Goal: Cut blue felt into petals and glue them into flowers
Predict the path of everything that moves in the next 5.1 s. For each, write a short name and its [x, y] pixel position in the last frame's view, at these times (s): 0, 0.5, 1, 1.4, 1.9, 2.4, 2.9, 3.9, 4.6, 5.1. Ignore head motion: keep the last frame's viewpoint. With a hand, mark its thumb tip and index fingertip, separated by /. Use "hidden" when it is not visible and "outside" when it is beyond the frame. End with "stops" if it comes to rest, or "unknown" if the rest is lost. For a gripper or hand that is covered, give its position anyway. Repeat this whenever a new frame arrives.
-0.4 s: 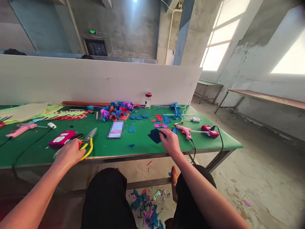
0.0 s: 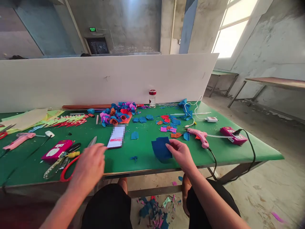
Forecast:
blue felt sheet: [162, 148] [172, 130] [157, 143] [151, 158] stops
small blue felt petal: [135, 135] [135, 135] [135, 135] [135, 136] [156, 149] [153, 150] [155, 146] stops
rounded blue felt petal: [136, 120] [136, 120] [136, 120] [136, 120] [136, 120] [136, 120] [136, 120] [142, 119] [137, 118] [162, 135]
left hand: [104, 156]/[110, 149] [136, 166]/[149, 152] [131, 139]/[134, 138] [137, 133]/[140, 134] [155, 145]/[157, 138] [153, 149]/[162, 147] [155, 143]/[152, 144] [144, 119]/[143, 116] [141, 115]/[140, 115] [157, 131]/[157, 133]
right hand: [166, 144]/[165, 144] [178, 128]/[177, 129] [161, 138]/[161, 135] [161, 141]/[160, 141] [158, 151]/[156, 149] [156, 156]/[152, 140] [157, 147]/[155, 141] [161, 141]/[159, 142] [164, 136]/[162, 139] [166, 132]/[162, 135]

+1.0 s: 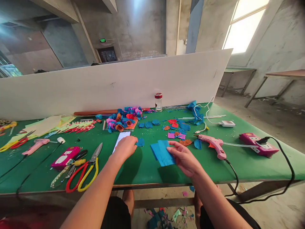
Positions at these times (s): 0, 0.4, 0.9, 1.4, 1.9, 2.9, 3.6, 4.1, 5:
blue felt sheet: [163, 153] [158, 168] stops
small blue felt petal: [140, 142] [140, 143] [163, 159] [159, 161] [162, 156] [160, 156] [160, 156] [160, 156] hidden
rounded blue felt petal: [142, 125] [142, 125] [142, 125] [142, 125] [142, 125] [148, 123] [142, 123] [169, 143] [160, 154]
left hand: [136, 147]/[139, 145] [142, 141]/[145, 141] [161, 155]/[163, 147] [159, 161]/[169, 158] [161, 153]/[158, 154] [150, 123]/[149, 121] [146, 120]/[145, 120] [163, 141]/[163, 142] [116, 152]/[117, 153]
right hand: [168, 148]/[167, 143] [168, 150]/[167, 150] [165, 163]/[163, 160] [163, 169]/[158, 149] [163, 158]/[161, 150] [169, 150]/[166, 150] [171, 145]/[169, 148] [173, 142]/[168, 144] [163, 151]/[164, 154]

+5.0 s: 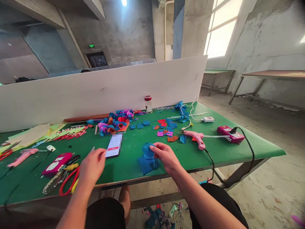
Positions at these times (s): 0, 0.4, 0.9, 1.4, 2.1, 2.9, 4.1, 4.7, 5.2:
red and yellow handled scissors: [76, 174] [76, 174] [76, 174] [76, 174] [84, 170] hidden [148, 162] stops
rounded blue felt petal: [148, 151] [146, 152] [144, 157] [145, 157] [144, 157] [151, 151] [154, 145] stops
left hand: [109, 152]/[110, 153] [108, 162]/[109, 162] [142, 154]/[141, 156] [135, 152]/[137, 157] [90, 166]/[87, 174] unknown
right hand: [150, 147]/[152, 150] [149, 148]/[151, 152] [148, 152]/[148, 157] [150, 150]/[151, 155] [151, 150]/[153, 156] [151, 149]/[154, 147] [155, 141]/[158, 141] stops

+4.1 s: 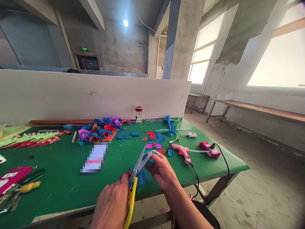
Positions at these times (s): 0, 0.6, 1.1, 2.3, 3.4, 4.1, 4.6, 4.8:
red and yellow handled scissors: [134, 179] [134, 179] [133, 180] [125, 184] [131, 184] [130, 184] [129, 186] [129, 187]
rounded blue felt petal: [150, 158] [149, 161] [150, 160] [153, 158] [144, 164] stops
left hand: [121, 195]/[129, 182] [121, 196]/[129, 184] [120, 195]/[128, 187] [126, 190]/[126, 196] [122, 199]/[127, 191] [124, 198]/[127, 197] [122, 201]/[125, 198] [121, 202]/[125, 198]

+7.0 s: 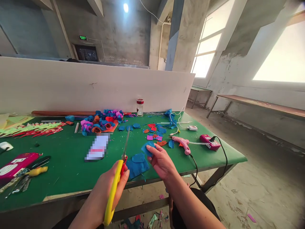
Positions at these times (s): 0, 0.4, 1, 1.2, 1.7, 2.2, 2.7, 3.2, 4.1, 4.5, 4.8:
red and yellow handled scissors: [121, 167] [121, 167] [128, 172] stops
rounded blue felt petal: [149, 149] [149, 150] [147, 152] [148, 153] [146, 154] stops
left hand: [128, 172]/[126, 177] [129, 173]/[128, 175] [116, 184]/[121, 177] [118, 183]/[122, 178] [117, 183]/[122, 177] [118, 183]/[122, 179] stops

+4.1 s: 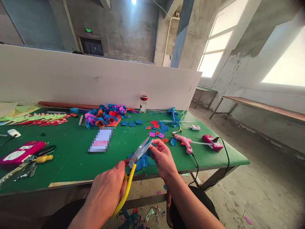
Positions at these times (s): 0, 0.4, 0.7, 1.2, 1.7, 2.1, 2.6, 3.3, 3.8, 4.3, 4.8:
red and yellow handled scissors: [132, 167] [132, 168] [131, 166] [131, 167] [130, 168] [130, 168] [130, 169] [123, 164] [115, 162] [102, 157] [128, 165]
rounded blue felt petal: [149, 150] [150, 150] [149, 150] [148, 151] [148, 151] [148, 151] [149, 151] [151, 153] [142, 167] [132, 155] [155, 142]
left hand: [122, 177]/[125, 174] [122, 175]/[125, 173] [122, 176]/[124, 173] [122, 176]/[125, 173] [122, 176]/[125, 173] [122, 175]/[124, 174] [125, 174]/[125, 176] [119, 173]/[121, 169] [133, 168]/[132, 161] [126, 156]/[121, 151] [120, 177]/[126, 170]
right hand: [149, 144]/[150, 144] [149, 144]/[150, 144] [149, 144]/[150, 144] [148, 146]/[149, 146] [149, 145]/[149, 145] [148, 144]/[150, 145] [148, 145]/[149, 146] [146, 149]/[144, 148] [136, 174]/[136, 162] [148, 144]/[137, 155] [152, 142]/[152, 141]

